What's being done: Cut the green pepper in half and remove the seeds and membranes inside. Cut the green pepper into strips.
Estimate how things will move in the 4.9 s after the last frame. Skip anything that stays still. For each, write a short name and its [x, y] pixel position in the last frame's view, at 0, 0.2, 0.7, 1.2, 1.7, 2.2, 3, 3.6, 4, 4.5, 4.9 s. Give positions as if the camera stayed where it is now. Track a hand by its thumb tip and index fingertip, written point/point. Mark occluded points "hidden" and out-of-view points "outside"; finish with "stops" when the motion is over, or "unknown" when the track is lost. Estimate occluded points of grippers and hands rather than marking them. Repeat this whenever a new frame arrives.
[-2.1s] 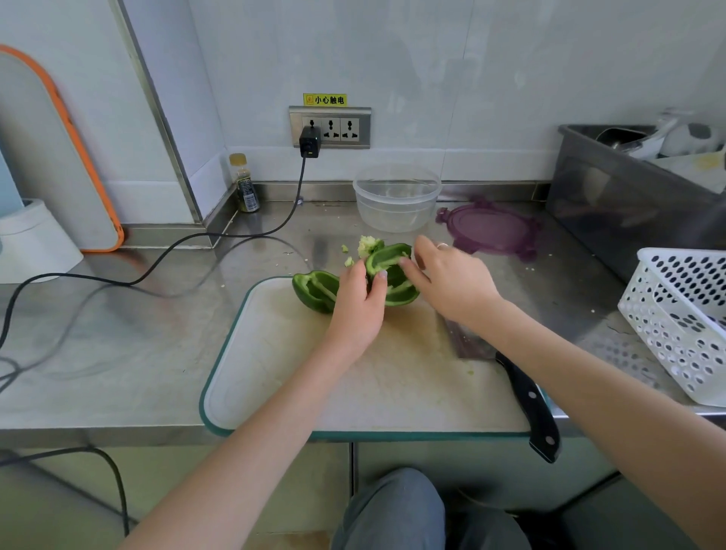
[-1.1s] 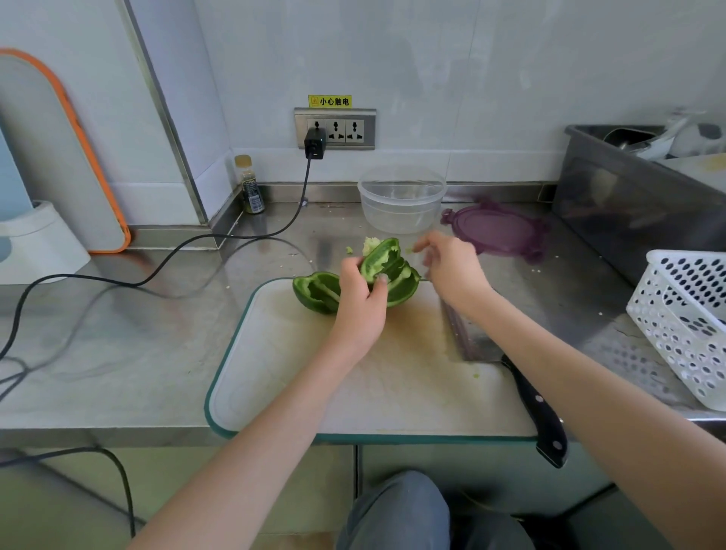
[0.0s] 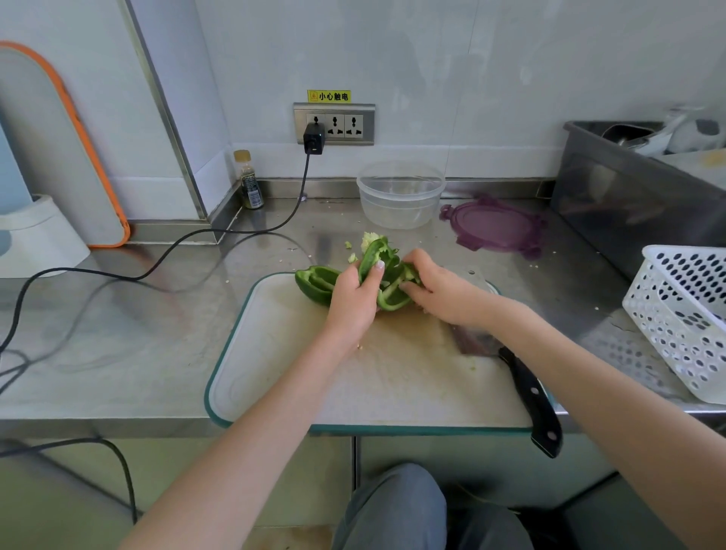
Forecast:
green pepper half: [388, 278] [389, 280] [390, 284] [385, 276] [386, 255] [387, 269] [394, 309] [401, 327] [395, 328] [392, 328] [391, 323]
cleaver with black handle: [491, 345] [491, 345] [491, 345] [491, 345] [491, 345] [491, 345] [491, 345] [491, 345] [488, 344] [472, 319] [456, 310]
left hand: [383, 259]/[390, 261] [385, 262]/[392, 263] [386, 264]/[389, 267] [372, 258]/[378, 254] [375, 255]/[374, 240] [383, 248]/[386, 239] [375, 282]/[375, 269] [428, 347]/[404, 285] [421, 350]/[399, 285] [415, 347]/[395, 281] [409, 344]/[390, 280]
right hand: [400, 284]/[402, 270] [406, 290]/[402, 261] [408, 282]/[418, 277] [420, 259]/[416, 249] [380, 260]/[389, 288] [387, 276]/[393, 299] [410, 292]/[422, 323] [479, 328]/[513, 312] [461, 346]/[484, 331] [475, 291]/[482, 296] [459, 292]/[475, 304]

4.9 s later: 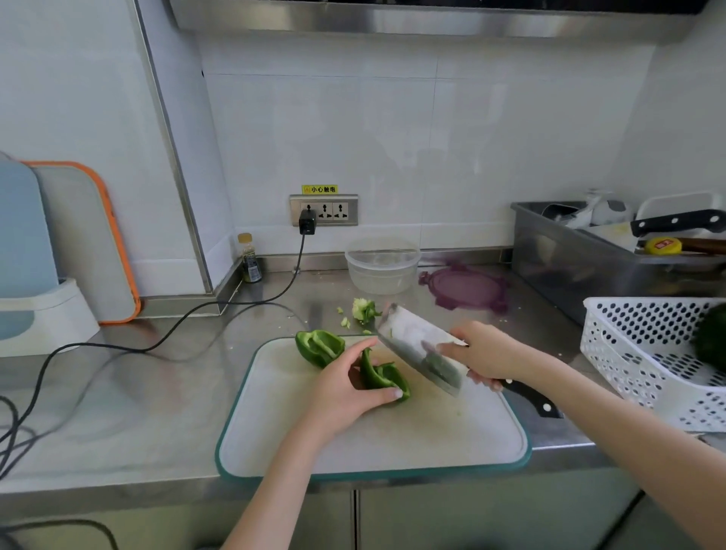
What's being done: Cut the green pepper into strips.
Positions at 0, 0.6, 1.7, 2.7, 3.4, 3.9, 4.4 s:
green pepper half: [383, 375] [369, 369] stops
cleaver with black handle: [437, 358] [430, 363] [394, 369] [399, 367] [411, 364] [403, 377] [397, 377]
left hand: [400, 393]/[379, 337] [390, 392]/[364, 338] [395, 388]/[370, 339] [392, 393]/[357, 341] [389, 395]/[368, 348] stops
right hand: [439, 344]/[454, 354] [444, 352]/[441, 359] [405, 364]/[405, 367] [403, 359]/[402, 359] [416, 343]/[419, 341] [400, 359]/[410, 353] [398, 363]/[406, 355]

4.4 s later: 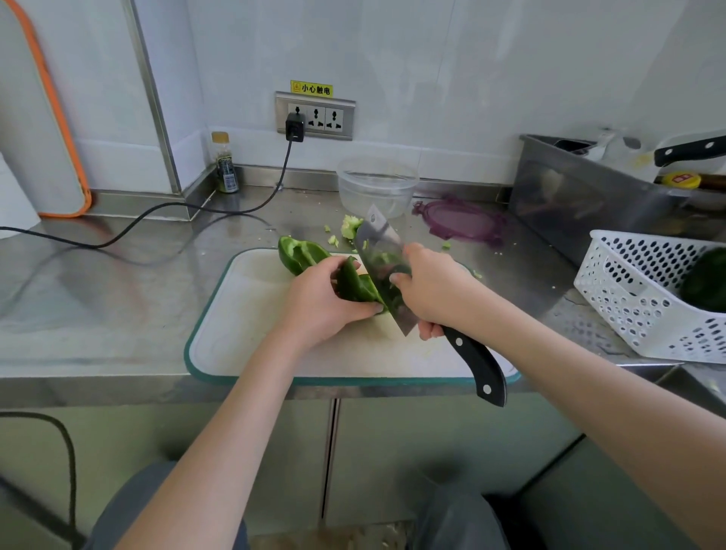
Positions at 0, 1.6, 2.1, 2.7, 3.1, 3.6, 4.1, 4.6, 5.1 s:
green pepper half: [356, 285] [339, 274] [357, 287] [369, 297] [372, 298] [371, 295] [370, 293] stops
cleaver with black handle: [397, 284] [386, 284] [433, 266] [434, 274] [415, 290] [409, 291] [399, 288] [397, 286] [454, 260]
left hand: [384, 306]/[362, 262] [368, 293]/[343, 254] [384, 310]/[358, 267] [388, 317]/[368, 272] [380, 297]/[365, 275] [381, 301]/[369, 274] [383, 305]/[369, 276] [382, 304]/[362, 277] [388, 312]/[359, 269]
right hand: [396, 275]/[403, 269] [388, 281]/[394, 298] [425, 258]/[434, 254] [433, 262]/[437, 257] [411, 277]/[414, 282] [402, 284]/[408, 284] [403, 299]/[412, 310] [397, 286]/[408, 288] [443, 249]/[456, 242]

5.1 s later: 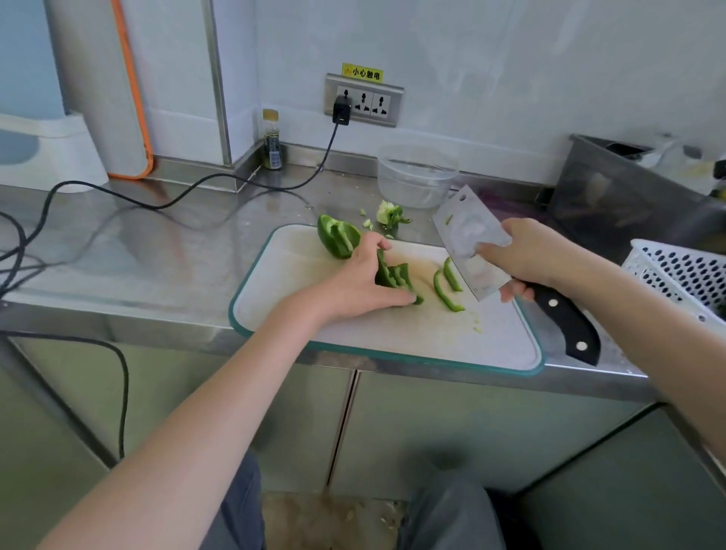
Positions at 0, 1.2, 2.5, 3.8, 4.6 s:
cleaver with black handle: [485, 254] [428, 273] [419, 274] [435, 270] [423, 273]
left hand: [415, 296]/[392, 253] [416, 287]/[398, 264] [415, 288]/[395, 267] stops
right hand: [477, 241]/[490, 236] [425, 265]/[429, 259] [419, 270]/[427, 270] [433, 257]/[439, 257] [418, 271]/[429, 273]

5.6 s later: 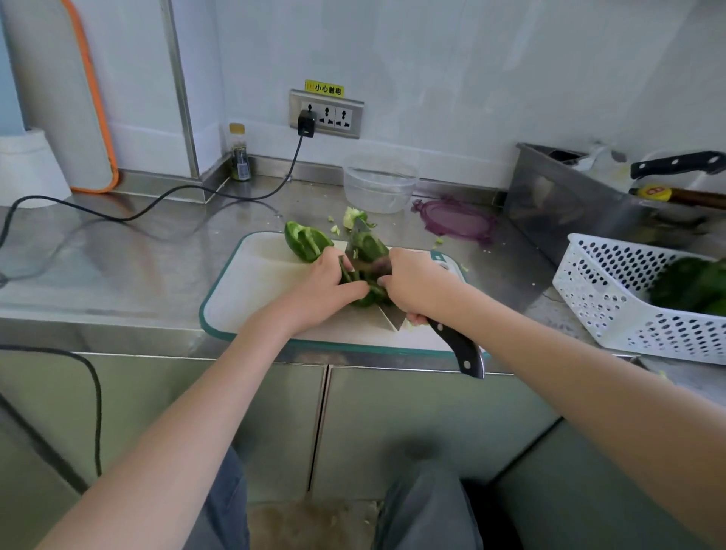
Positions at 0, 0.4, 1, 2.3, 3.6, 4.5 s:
green pepper half: [360, 282] [353, 285] [359, 282] [350, 281] [351, 269] [347, 266]
cleaver with black handle: [383, 278] [368, 261] [396, 259] [364, 255] [382, 253] [363, 260]
left hand: [367, 289]/[351, 273] [367, 289]/[350, 270] [376, 296]/[365, 263] [368, 294]/[354, 262] [368, 288]/[345, 235] [368, 280]/[355, 253]
right hand: [388, 275]/[384, 276] [379, 265]/[379, 272] [398, 252]/[400, 255] [373, 266]/[372, 269] [378, 243]/[388, 241] [372, 264]/[372, 260]

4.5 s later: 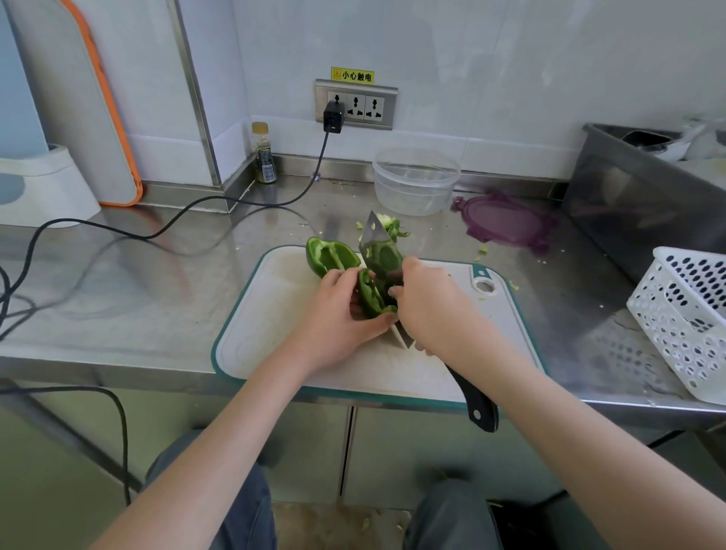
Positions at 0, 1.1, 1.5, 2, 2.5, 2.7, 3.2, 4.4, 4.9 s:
green pepper half: [373, 294] [370, 303] [372, 306] [383, 307] [383, 308] [382, 308] [381, 307] [380, 310] [378, 312]
cleaver with black handle: [392, 284] [384, 270] [399, 285] [459, 268] [432, 286] [428, 288] [419, 295] [399, 295] [400, 279]
left hand: [397, 313]/[383, 277] [397, 324]/[381, 281] [399, 327]/[381, 280] [396, 320]/[381, 281] [396, 327]/[382, 275] [396, 326]/[380, 276] [402, 337]/[384, 285] [403, 337]/[377, 290] [397, 332]/[376, 288]
right hand: [403, 288]/[403, 284] [396, 281]/[396, 273] [405, 278]/[412, 280] [453, 254]/[464, 240] [426, 273]/[435, 264] [420, 274]/[431, 264] [416, 284]/[425, 281] [402, 292]/[407, 295] [405, 283]/[406, 291]

